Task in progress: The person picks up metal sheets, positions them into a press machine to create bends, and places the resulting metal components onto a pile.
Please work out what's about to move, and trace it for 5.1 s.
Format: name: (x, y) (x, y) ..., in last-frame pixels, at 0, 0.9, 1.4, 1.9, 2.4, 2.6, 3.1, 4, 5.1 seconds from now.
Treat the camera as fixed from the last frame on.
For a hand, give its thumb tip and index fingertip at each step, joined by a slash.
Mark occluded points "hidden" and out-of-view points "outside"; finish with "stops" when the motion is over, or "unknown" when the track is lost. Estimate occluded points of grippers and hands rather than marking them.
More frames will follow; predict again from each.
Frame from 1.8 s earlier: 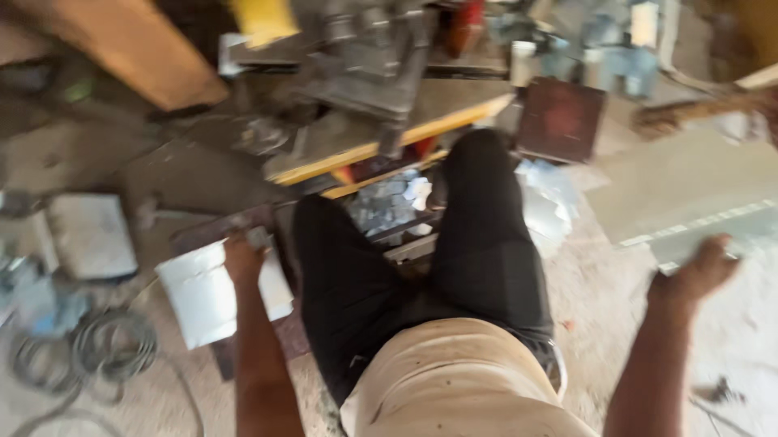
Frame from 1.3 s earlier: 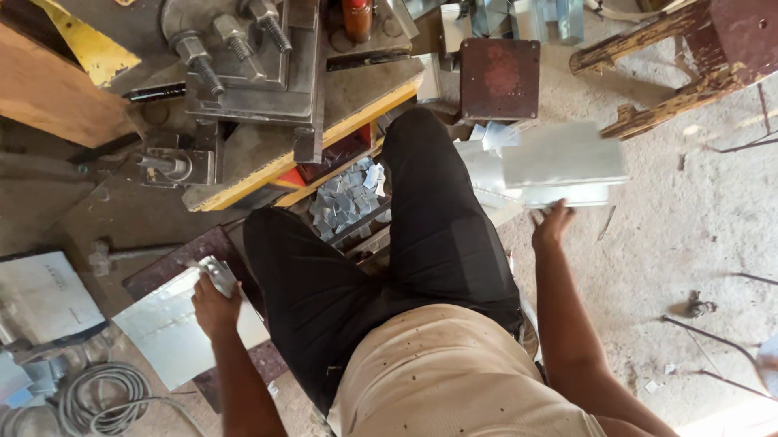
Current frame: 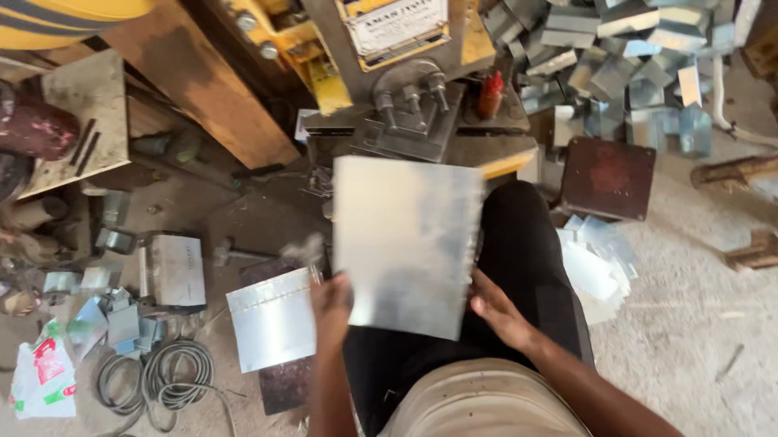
shiny metal sheet: (405, 246) (456, 195) (432, 236) (447, 206) (448, 200) (444, 250) (468, 225) (465, 222) (453, 179)
small gray rag: (304, 252) (458, 225) hidden hidden hidden hidden (431, 297) (442, 280) hidden
left hand: (340, 275)/(317, 268) (438, 257)/(455, 230) (415, 291)/(413, 272) (440, 242)/(426, 222) (435, 233)/(417, 220) (438, 289)/(425, 264) (427, 347)/(452, 289) (441, 287)/(437, 275) (441, 217)/(424, 200)
right hand: (472, 300)/(460, 267) (486, 224)/(480, 210) (484, 274)/(482, 256) (507, 197)/(493, 190) (511, 198)/(544, 168) (509, 231)/(514, 199) (500, 250)/(490, 244) (517, 223)/(491, 214) (483, 183)/(485, 169)

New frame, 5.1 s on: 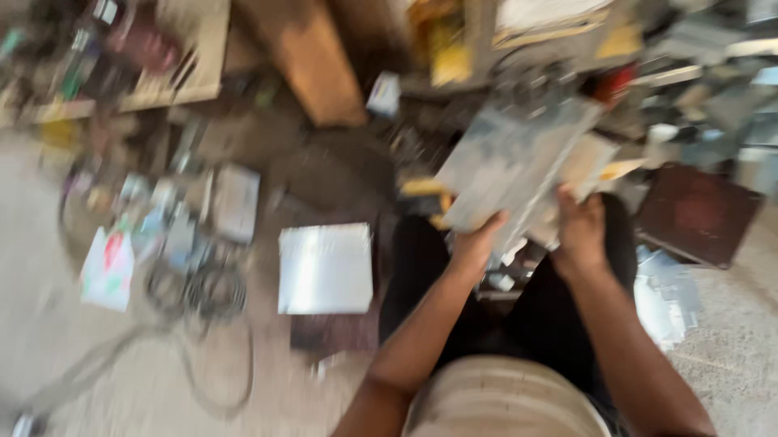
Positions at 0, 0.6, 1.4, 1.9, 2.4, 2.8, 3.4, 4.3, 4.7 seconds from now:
shiny metal sheet: (523, 176) (720, 242) (626, 259) hidden hidden hidden hidden hidden hidden
shiny metal sheet: (325, 268) (325, 268) (372, 230) (346, 250) (331, 208) (556, 212) (543, 178) (537, 233) (576, 189)
small gray rag: hidden (354, 235) (344, 239) (359, 228) (378, 215) (400, 199) (483, 241) hidden hidden
left hand: (503, 213)/(487, 192) (370, 243)/(348, 210) (354, 248)/(334, 229) (310, 290)/(305, 320) (292, 284)/(262, 297) (427, 237)/(413, 212) (491, 275)/(477, 245) (451, 276)/(454, 262) (493, 226)/(484, 207)
right hand: (559, 186)/(563, 173) (770, 287)/outside (614, 324)/(606, 323) (643, 280)/(639, 273) (595, 251)/(593, 242) (518, 296)/(522, 263) (541, 215)/(534, 201) (528, 273)/(527, 257) (563, 200)/(554, 190)

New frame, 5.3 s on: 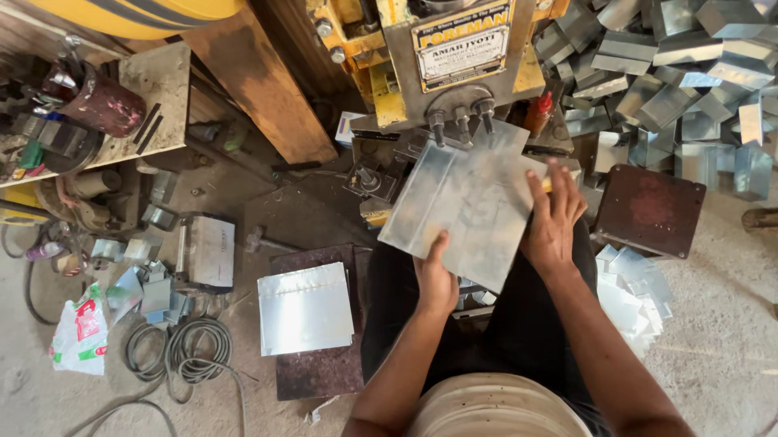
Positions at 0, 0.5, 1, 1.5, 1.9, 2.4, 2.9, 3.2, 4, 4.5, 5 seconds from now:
shiny metal sheet: (462, 204) (480, 242) (468, 195) (475, 194) (459, 242) (458, 197) (483, 200) (601, 238) (606, 260) hidden hidden
shiny metal sheet: (305, 308) (305, 308) (305, 308) (305, 308) (305, 308) (305, 308) (305, 308) (305, 308) (305, 308) (305, 308) (282, 314)
small gray rag: hidden (422, 284) (459, 232) (457, 229) (436, 230) (412, 231) (391, 232) (322, 256) (318, 272) (325, 264) (319, 327)
left hand: (445, 240)/(431, 222) (396, 320)/(448, 284) (441, 252)/(456, 235) (449, 248)/(449, 240) (428, 300)/(435, 285) (443, 228)/(428, 214) (365, 244)/(398, 230) (341, 269)/(320, 253) (330, 276)/(319, 261) (335, 284)/(325, 266) (292, 314)/(262, 332)
right hand: (535, 210)/(533, 175) (509, 273)/(504, 265) (508, 202)/(500, 195) (544, 211)/(498, 203) (493, 271)/(498, 260) (495, 194)/(498, 180) (518, 201)/(518, 192) (647, 266)/(638, 240) (609, 303)/(599, 305) (551, 296)/(554, 292) (537, 326)/(543, 326)

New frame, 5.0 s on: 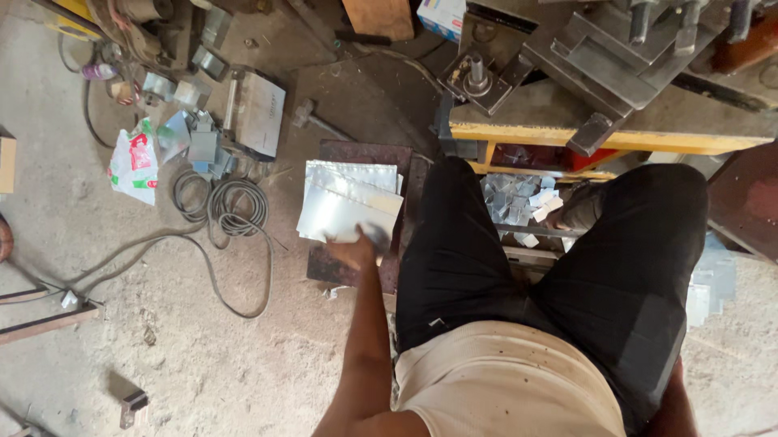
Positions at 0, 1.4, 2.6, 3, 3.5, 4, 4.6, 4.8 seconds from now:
shiny metal sheet: (348, 216) (668, 197) (608, 202) (660, 158) (684, 155) (669, 223) (705, 140) (696, 142)
small gray rag: (377, 237) (524, 129) hidden hidden hidden (563, 257) (623, 192) (615, 182)
left hand: (352, 217)/(319, 226) (546, 184)/(537, 144) (538, 253)/(542, 232) (593, 189)/(567, 157) (589, 191)/(572, 163) (559, 318)/(583, 247) (598, 205)/(611, 195) (601, 197)/(605, 187)
right hand: (630, 315)/(632, 315) (631, 249)/(629, 218) (612, 247)/(603, 232) (691, 185)/(671, 168) (738, 185)/outside (641, 259)/(643, 244) (701, 164)/(683, 148) (713, 167)/(684, 151)

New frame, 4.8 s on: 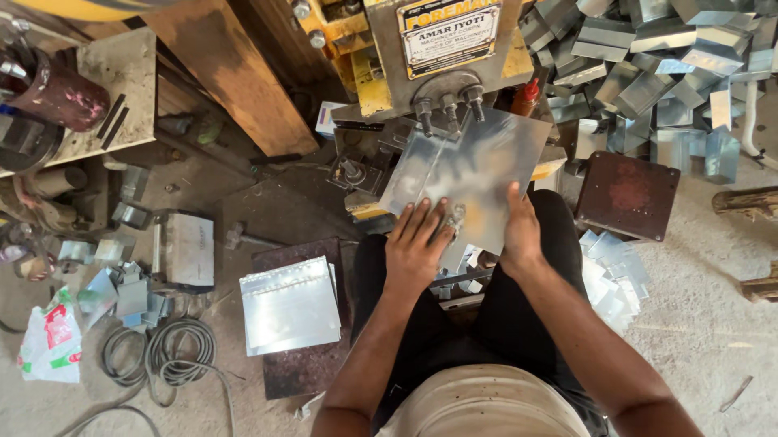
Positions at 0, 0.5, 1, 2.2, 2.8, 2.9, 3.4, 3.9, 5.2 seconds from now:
shiny metal sheet: (467, 182) (457, 228) (457, 183) (674, 231) (599, 218) (599, 218) hidden hidden hidden
shiny metal sheet: (291, 307) (291, 307) (291, 307) (291, 307) (295, 286) (291, 293) (267, 271) (421, 225) (460, 244)
small gray rag: (455, 218) hidden hidden hidden hidden hidden (210, 310) (336, 259) (433, 287)
left hand: (451, 232)/(450, 224) (430, 284)/(433, 270) (437, 222)/(427, 208) (322, 264)/(303, 254) (293, 314)/(266, 331) (294, 325)/(282, 352) (259, 308)/(223, 313) (365, 279)/(363, 298) (433, 292)/(429, 282)
right hand: (517, 188)/(501, 182) (496, 253)/(499, 236) (501, 183)/(493, 178) (749, 274)/(753, 253) (604, 284)/(595, 289) (577, 315)/(571, 320) (612, 250)/(607, 245) (520, 274)/(494, 256) (507, 242)/(484, 230)

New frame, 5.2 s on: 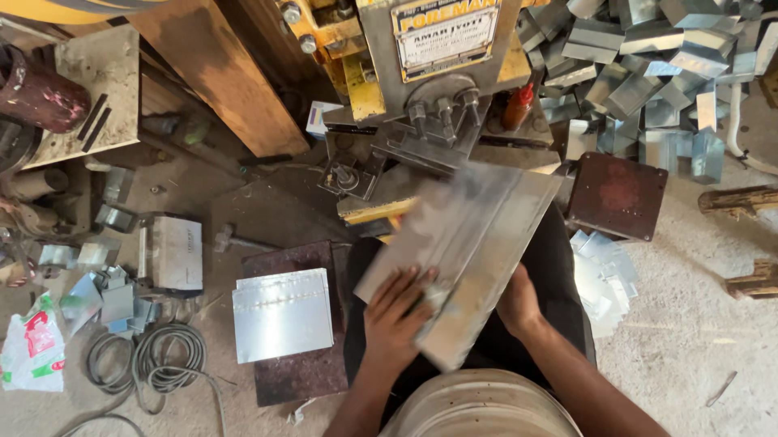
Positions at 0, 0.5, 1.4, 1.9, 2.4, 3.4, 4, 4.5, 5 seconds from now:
shiny metal sheet: (462, 261) (445, 211) (482, 252) (457, 194) (465, 186) (459, 181) (514, 199) (708, 256) (603, 259)
shiny metal sheet: (283, 318) (283, 318) (283, 318) (283, 318) (283, 318) (283, 318) (283, 318) (263, 298) (260, 313)
small gray rag: (430, 295) (428, 303) (422, 322) (459, 273) (462, 230) hidden (313, 237) (293, 282) hidden
left hand: (430, 301)/(427, 290) (440, 263)/(429, 239) (403, 390)/(446, 325) (469, 333)/(452, 273) (453, 245)/(454, 235) (431, 221)/(421, 207) (331, 242)/(323, 233) (303, 273)/(275, 263) (245, 318)/(210, 351)
right hand: (506, 249)/(482, 236) (490, 221)/(487, 207) (507, 272)/(526, 256) (488, 217)/(483, 206) (512, 204)/(491, 199) (500, 185)/(497, 174) (548, 209)/(559, 195) (738, 279)/(753, 278) (613, 300)/(606, 307)

